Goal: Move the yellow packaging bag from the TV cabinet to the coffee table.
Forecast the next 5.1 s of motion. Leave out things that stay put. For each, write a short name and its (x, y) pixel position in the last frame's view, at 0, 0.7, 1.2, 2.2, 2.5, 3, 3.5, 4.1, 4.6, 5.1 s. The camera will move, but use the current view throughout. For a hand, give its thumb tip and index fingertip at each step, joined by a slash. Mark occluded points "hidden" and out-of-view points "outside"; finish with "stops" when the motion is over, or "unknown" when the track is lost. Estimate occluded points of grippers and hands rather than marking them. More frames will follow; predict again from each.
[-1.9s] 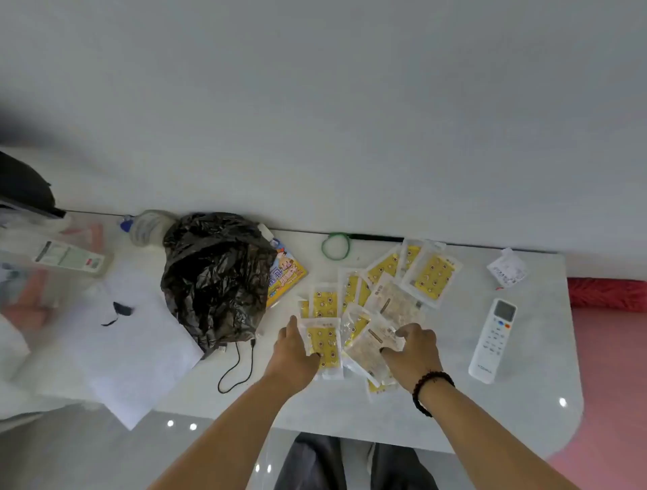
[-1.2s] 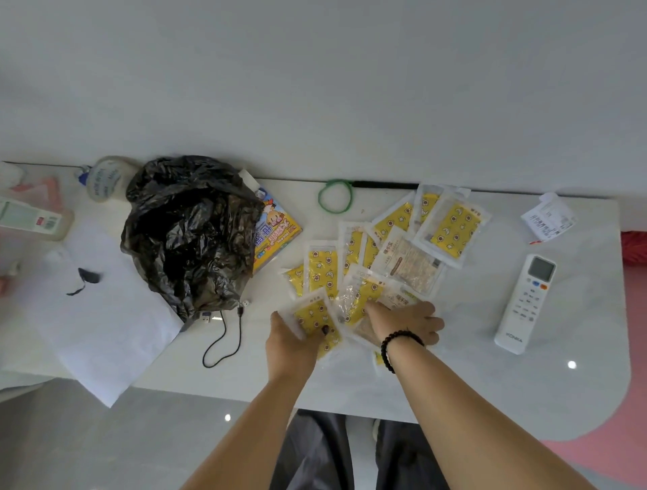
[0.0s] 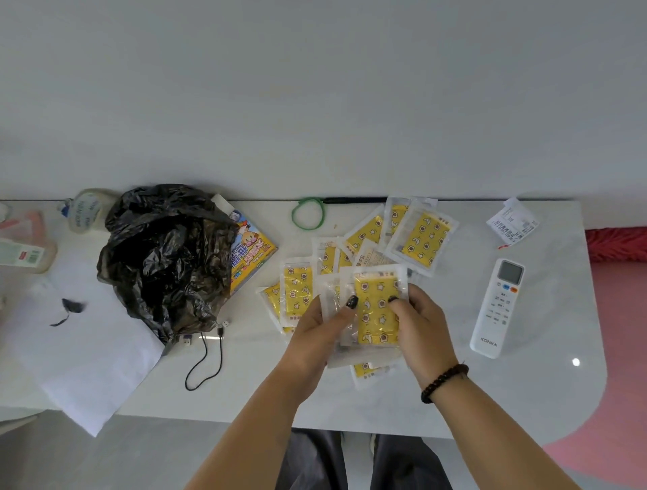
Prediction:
bunch of yellow packets: (342, 315) (300, 320) (285, 321) (308, 343) (306, 347) (288, 373) hidden hidden hidden hidden
bunch of yellow packets: (340, 309) (349, 307) (347, 321) (400, 348) (424, 347) (571, 326) hidden hidden hidden hidden
left hand: (354, 307)/(357, 293) (295, 332)/(290, 324) (281, 331)/(276, 325) (302, 353)/(298, 343) (294, 353)/(258, 313) (269, 353)/(324, 297) unknown
right hand: (391, 299)/(378, 299) (333, 314)/(369, 302) (347, 320)/(361, 323) (401, 348)/(407, 340) (423, 352)/(428, 332) (633, 365)/(618, 280) unknown

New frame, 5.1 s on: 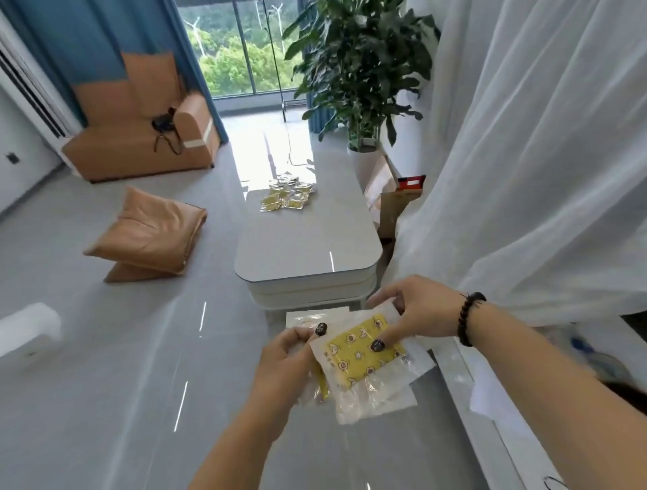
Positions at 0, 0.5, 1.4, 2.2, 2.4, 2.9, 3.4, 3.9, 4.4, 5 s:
bunch of yellow packets: (315, 359) (265, 290) (224, 194) (241, 173) (244, 180) (261, 206) (273, 205) (276, 207) (276, 207) hidden
bunch of yellow packets: (366, 356) (304, 292) (284, 208) (301, 197) (303, 209) (296, 213) (296, 215) (296, 215) (296, 215) hidden
left hand: (324, 339)/(327, 345) (272, 270)/(278, 268) (221, 192)/(222, 184) (239, 169)/(223, 162) (243, 178)/(234, 175) (258, 203)/(257, 204) (270, 203)/(271, 203) (271, 195)/(273, 197) (299, 159)/(306, 158) (375, 183)/(388, 183)
right hand: (371, 347)/(361, 309) (304, 271)/(306, 268) (273, 188)/(276, 193) (292, 180)/(297, 182) (294, 191)/(299, 196) (288, 200)/(292, 202) (290, 213)/(291, 214) (293, 203)/(293, 201) (325, 175)/(324, 169) (393, 242)/(395, 231)

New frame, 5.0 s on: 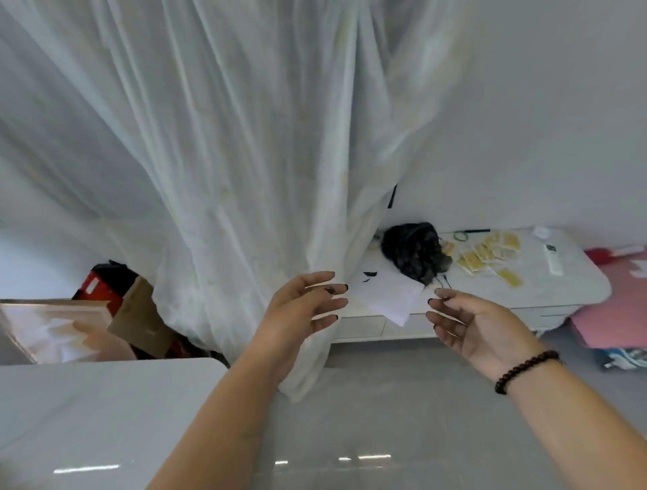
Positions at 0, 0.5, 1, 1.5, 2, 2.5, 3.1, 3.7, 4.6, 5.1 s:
bunch of yellow packets: (508, 277) (508, 277) (508, 277) (508, 277) (508, 277) (508, 277) (510, 277) (507, 285) (505, 262) (514, 252)
left hand: (325, 294)/(335, 278) (384, 237)/(392, 228) (443, 212)/(451, 207) (513, 209)/(518, 205) (513, 204)/(516, 201) (507, 216)/(506, 215) (481, 255)/(473, 255) (480, 261)/(461, 264) (475, 254)/(471, 245) (478, 256)/(484, 249)
right hand: (442, 304)/(433, 295) (470, 254)/(464, 246) (526, 236)/(520, 227) (598, 219)/(593, 212) (586, 213)/(581, 208) (561, 223)/(557, 219) (518, 266)/(519, 264) (510, 278)/(520, 274) (511, 256)/(509, 255) (523, 245)/(521, 247)

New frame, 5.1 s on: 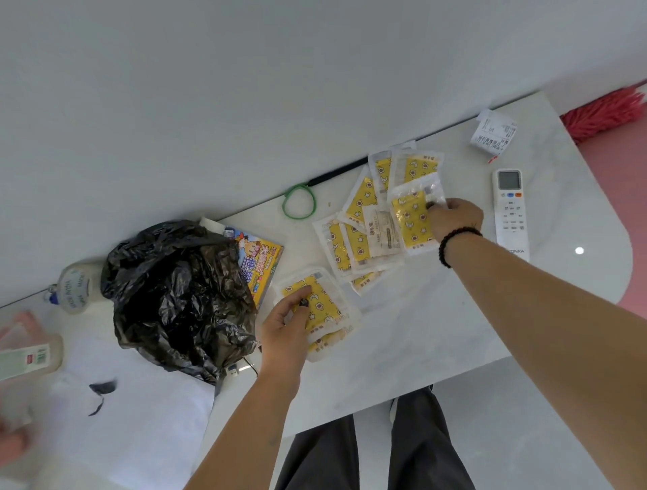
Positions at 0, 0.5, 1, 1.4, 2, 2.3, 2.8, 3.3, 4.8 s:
bunch of yellow packets: (314, 305) (314, 276) (310, 254) (298, 257) (290, 239) (292, 241) (203, 270) hidden hidden
bunch of yellow packets: (416, 215) (405, 202) (397, 199) (394, 191) (378, 184) (392, 194) (466, 279) hidden hidden
left hand: (304, 307)/(315, 287) (304, 274)/(314, 255) (297, 254)/(304, 236) (287, 258)/(293, 241) (276, 238)/(284, 220) (277, 237)/(283, 217) (138, 261)/(190, 229) unknown
right hand: (431, 202)/(428, 205) (426, 189)/(429, 193) (414, 193)/(417, 188) (411, 183)/(418, 173) (393, 172)/(395, 163) (412, 176)/(412, 167) (568, 265)/(611, 219) unknown

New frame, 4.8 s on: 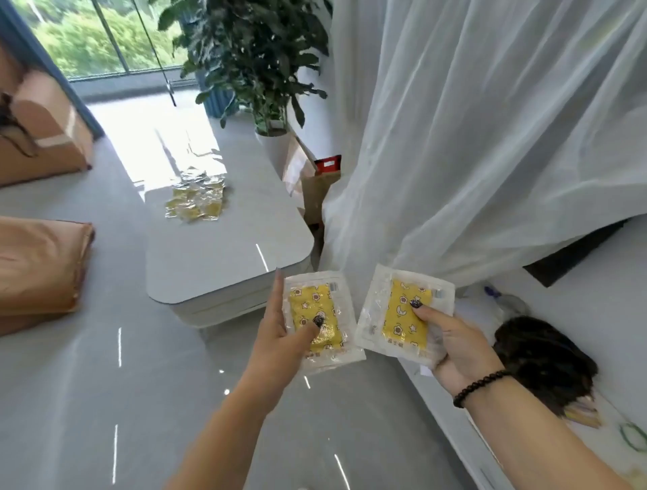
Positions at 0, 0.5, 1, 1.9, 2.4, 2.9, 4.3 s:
bunch of yellow packets: (318, 318) (121, 288) (107, 205) (91, 140) (134, 135) (182, 158) (188, 162)
bunch of yellow packets: (407, 314) (216, 266) (184, 198) (145, 146) (185, 143) (204, 182) (193, 175)
left hand: (318, 329)/(284, 268) (148, 298)/(131, 279) (121, 223)/(102, 212) (103, 157)/(97, 155) (144, 156)/(143, 156) (190, 178)/(190, 171) (192, 188)/(202, 182)
right hand: (409, 311)/(404, 298) (229, 265)/(244, 261) (198, 208)/(201, 208) (165, 164)/(170, 168) (200, 161)/(207, 169) (215, 200)/(219, 206) (210, 199)/(223, 197)

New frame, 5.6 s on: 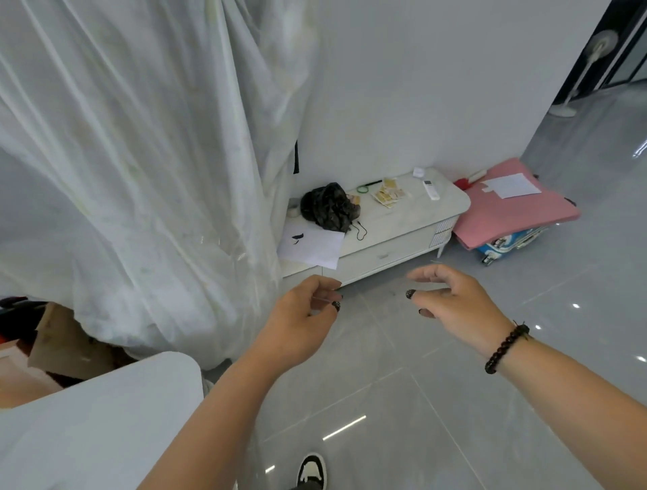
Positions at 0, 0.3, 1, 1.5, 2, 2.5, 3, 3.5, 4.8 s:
yellow packet with pale back: (398, 194) (398, 194) (398, 194) (398, 194) (398, 194) (398, 194) (398, 194) (399, 193) (414, 177)
left hand: (331, 304)/(343, 284) (332, 224)/(343, 211) (427, 149)/(433, 140) (437, 134)/(440, 127) (426, 117)/(427, 113) (422, 131)/(420, 128) (404, 180)/(396, 178) (398, 189)/(389, 195) (399, 176)/(404, 175)
right hand: (409, 294)/(404, 278) (377, 209)/(374, 198) (467, 134)/(464, 126) (479, 120)/(476, 115) (458, 112)/(457, 108) (446, 120)/(444, 117) (430, 166)/(428, 163) (426, 181)/(423, 180) (423, 171)/(419, 170)

